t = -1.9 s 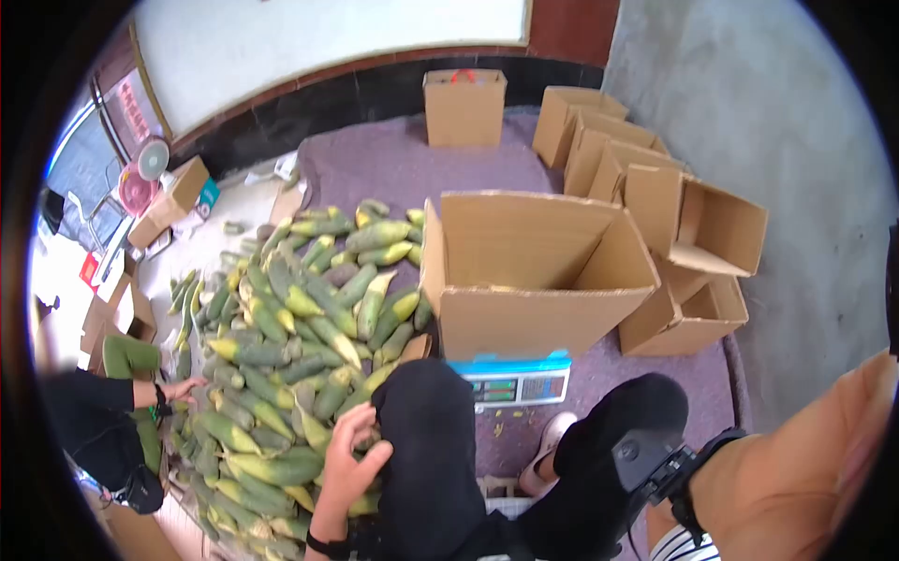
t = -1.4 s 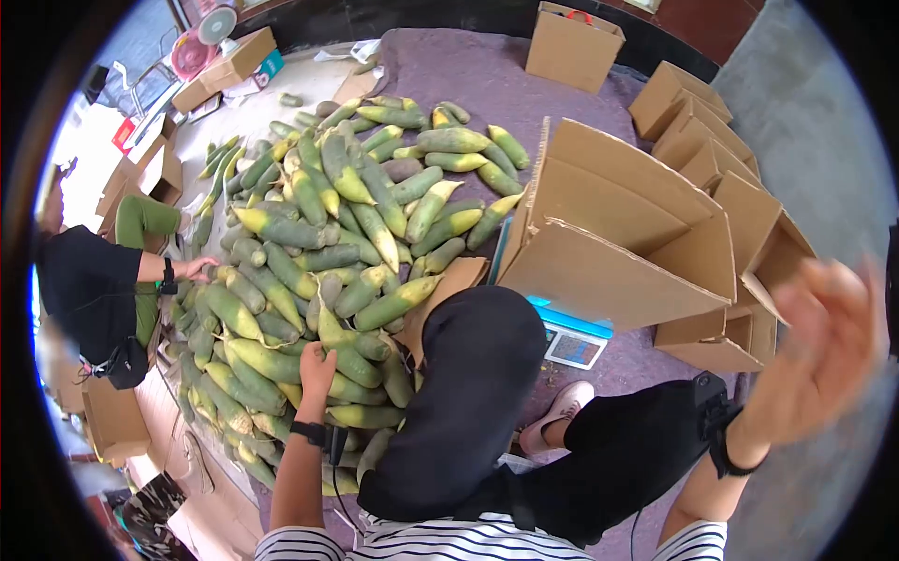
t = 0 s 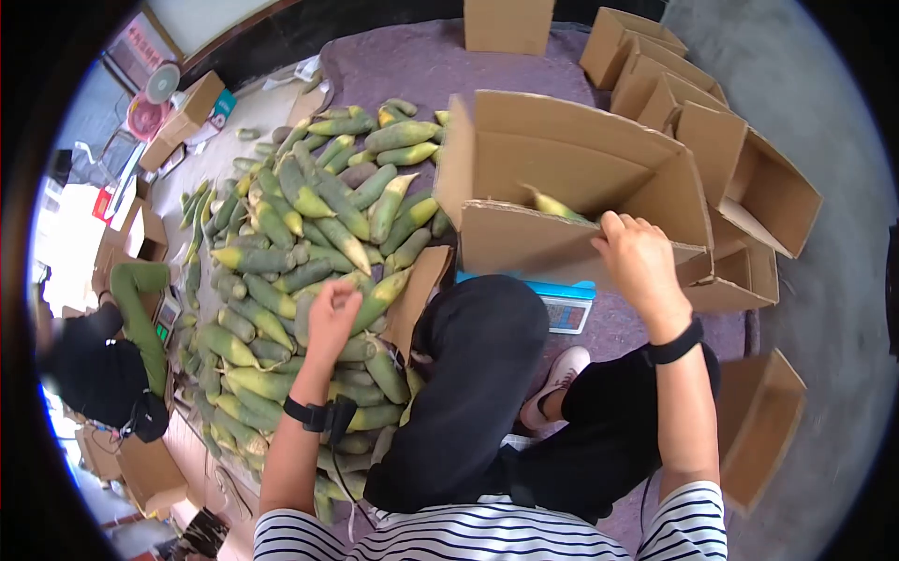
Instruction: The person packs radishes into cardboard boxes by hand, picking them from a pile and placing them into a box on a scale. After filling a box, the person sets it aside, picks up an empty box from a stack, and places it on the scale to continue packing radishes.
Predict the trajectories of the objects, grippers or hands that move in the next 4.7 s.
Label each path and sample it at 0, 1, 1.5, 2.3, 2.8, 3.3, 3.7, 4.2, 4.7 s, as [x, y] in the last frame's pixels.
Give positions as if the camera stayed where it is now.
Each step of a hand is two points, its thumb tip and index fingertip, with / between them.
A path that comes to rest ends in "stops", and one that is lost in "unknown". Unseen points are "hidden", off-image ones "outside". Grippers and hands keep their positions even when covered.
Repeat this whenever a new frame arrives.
green radish: [379, 299] [385, 301] [345, 276] [551, 206] [551, 206] [551, 206] [551, 206] hidden hidden
green radish: hidden hidden hidden hidden [340, 348] [339, 346] [322, 255] [559, 207] [559, 207]
left hand: [359, 301]/[351, 290] [382, 309]/[373, 284] [364, 285]/[332, 259] [391, 332]/[385, 314] [361, 380]/[352, 363] [357, 353]/[356, 342] [297, 288]/[270, 255] [397, 313]/[391, 297] [297, 390]/[291, 377]
right hand: [596, 244]/[611, 239] [585, 236]/[605, 230] [589, 240]/[608, 234] [597, 251]/[614, 245] [592, 244]/[600, 223] [590, 240]/[603, 225] [591, 245]/[609, 234] stops

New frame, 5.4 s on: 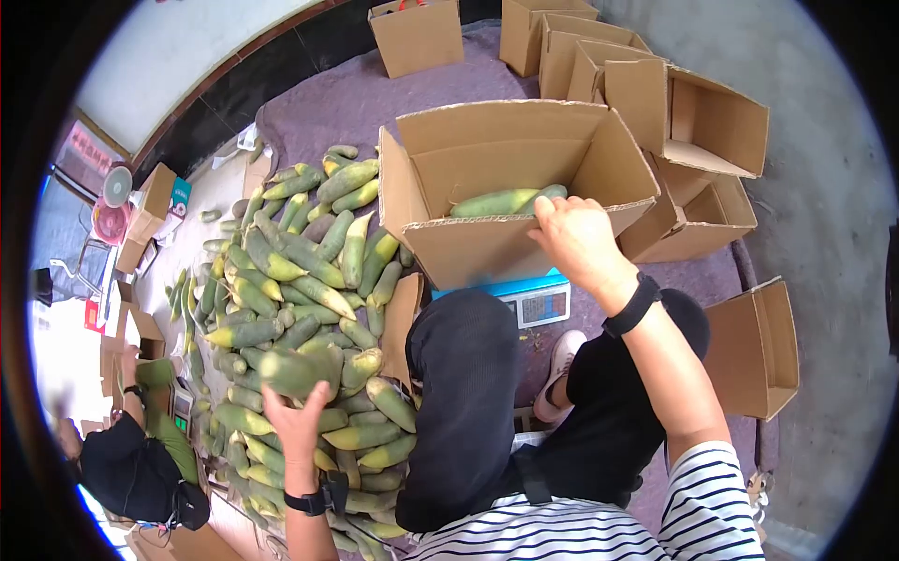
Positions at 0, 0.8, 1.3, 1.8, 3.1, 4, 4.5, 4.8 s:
green radish: [299, 372] [511, 199] stops
stubby green radish: [361, 367] [361, 367] [361, 367] [365, 360] [448, 207] stops
pale green radish: [326, 372] [326, 372] [326, 372] [326, 372] [326, 372] [356, 375] [390, 191] [461, 203]
left hand: [322, 389]/[284, 362] [355, 339]/[340, 324] [379, 440]/[366, 431] [362, 356]/[356, 346] [385, 368]/[379, 368] [357, 390]/[351, 388] [338, 234]/[321, 207] [361, 318]/[357, 310]

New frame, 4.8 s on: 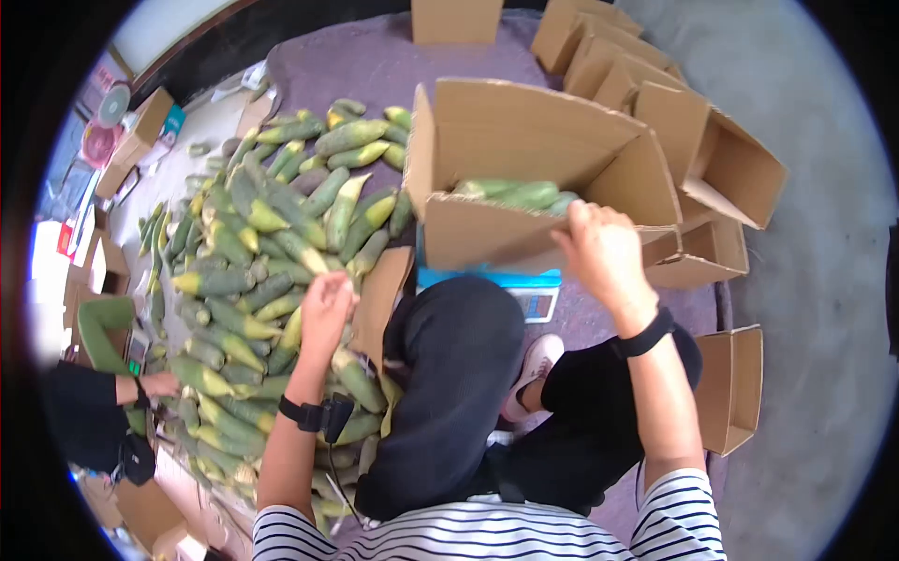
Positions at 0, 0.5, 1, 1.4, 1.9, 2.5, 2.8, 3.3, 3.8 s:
green radish with pale root end: [358, 380] [358, 380] [354, 375] [288, 323] [539, 173] hidden hidden hidden hidden
green radish: hidden hidden hidden hidden hidden [251, 420] [257, 422] [209, 379] [306, 145]
left hand: [348, 288]/[344, 279] [353, 389]/[341, 388] [360, 371]/[333, 374] [291, 331]/[261, 318] [481, 211]/[460, 138] [357, 437]/[345, 425] [251, 392]/[240, 394] [213, 375]/[217, 382] [206, 171]/[231, 201]

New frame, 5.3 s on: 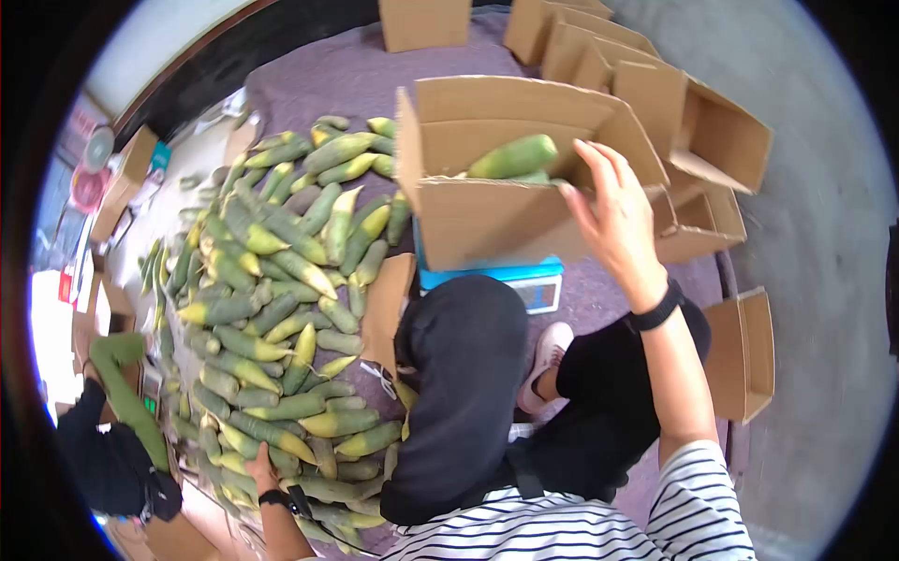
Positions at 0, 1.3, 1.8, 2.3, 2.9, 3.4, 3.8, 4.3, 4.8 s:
open cardboard box: [739, 353] [739, 353] [739, 353] [739, 353] [739, 353] [739, 353] [733, 355] [696, 301] [683, 296]
long green radish: [267, 456] [371, 168] [283, 382] [308, 379] hidden hidden hidden hidden hidden
left hand: [261, 441]/[259, 447] [420, 196]/[372, 157] [289, 376]/[285, 383] [290, 383]/[281, 382] [392, 405]/[352, 352] [398, 381]/[388, 318] [561, 229]/[521, 175] [425, 146]/[410, 132] [408, 149]/[393, 147]
right hand: [569, 191]/[583, 147] [581, 216]/[587, 204] [584, 223]/[587, 192] [577, 221]/[580, 189] [748, 302]/[761, 277] [740, 392]/[762, 379] [724, 378]/[735, 368] [730, 344]/[730, 345] [775, 383]/[756, 374]

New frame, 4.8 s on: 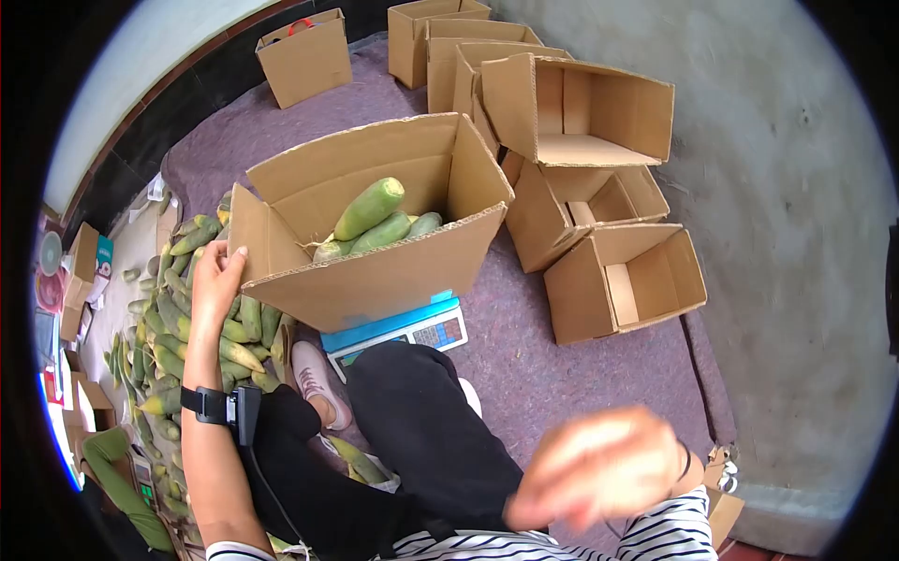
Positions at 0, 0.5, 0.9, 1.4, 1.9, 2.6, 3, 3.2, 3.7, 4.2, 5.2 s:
large cardboard box: [372, 227] [382, 218] [390, 213] [539, 342] [631, 537] [602, 511] stops
open cardboard box: [624, 282] [624, 282] [624, 282] [624, 282] [624, 282] [623, 280] [607, 349] [609, 351] [474, 224] [372, 257] [357, 247]
left hand: [240, 251]/[234, 248] [245, 251]/[236, 260] [244, 261]/[254, 261] [388, 334]/[391, 326] [630, 537]/[626, 534] [373, 307]/[365, 311] [311, 289]/[309, 295] [278, 280]/[282, 284] [185, 262]/[201, 264] [207, 261]/[220, 267] [273, 288]/[274, 283]
right hand: [573, 507]/[537, 495] [483, 144]/[517, 161] [472, 176]/[490, 179] [649, 412]/[648, 413] outside [651, 335]/[654, 318] [607, 385]/[611, 374] [606, 407]/[611, 403] [474, 333]/[480, 322] [359, 321]/[357, 301] [538, 123]/[549, 126]

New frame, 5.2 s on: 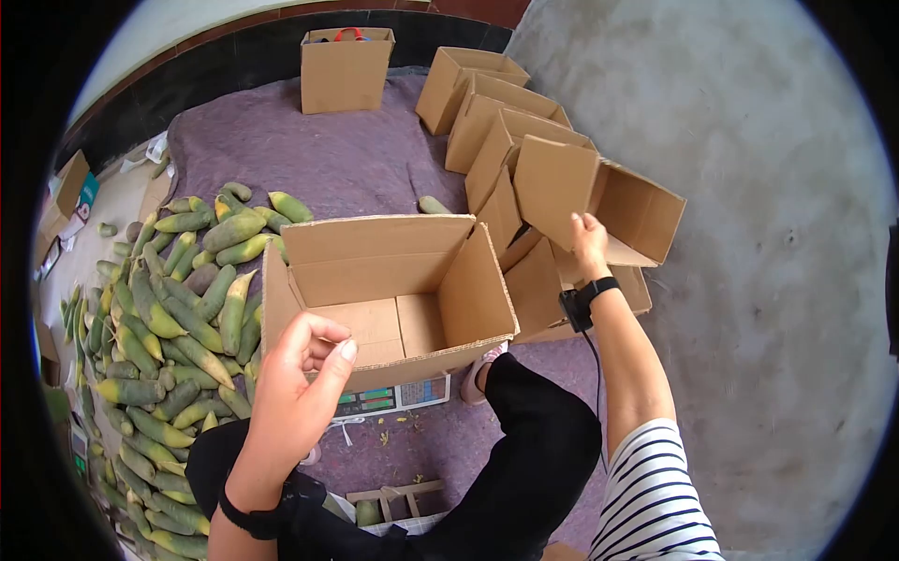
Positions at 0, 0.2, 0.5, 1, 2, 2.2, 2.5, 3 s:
open cardboard box: [386, 302] [386, 302] [386, 302] [386, 302] [393, 314] [382, 313] [376, 315] [364, 310]
open cardboard box: [600, 201] [616, 192] [648, 204] [612, 210] [595, 205] stops
left hand: [347, 349]/[345, 343] [359, 345]/[352, 338] [369, 347]/[365, 341] [356, 342]/[356, 338] [225, 334]/[252, 319] [106, 377]/[122, 358] [204, 455]/[199, 455] [198, 438]/[196, 441]
right hand: [571, 218]/[577, 222] [654, 227]/[650, 234] [705, 246]/[696, 246] [624, 236]/[624, 233] [417, 371]/[425, 357] [416, 367]/[423, 354] [411, 370]/[420, 360] [406, 369]/[411, 358]

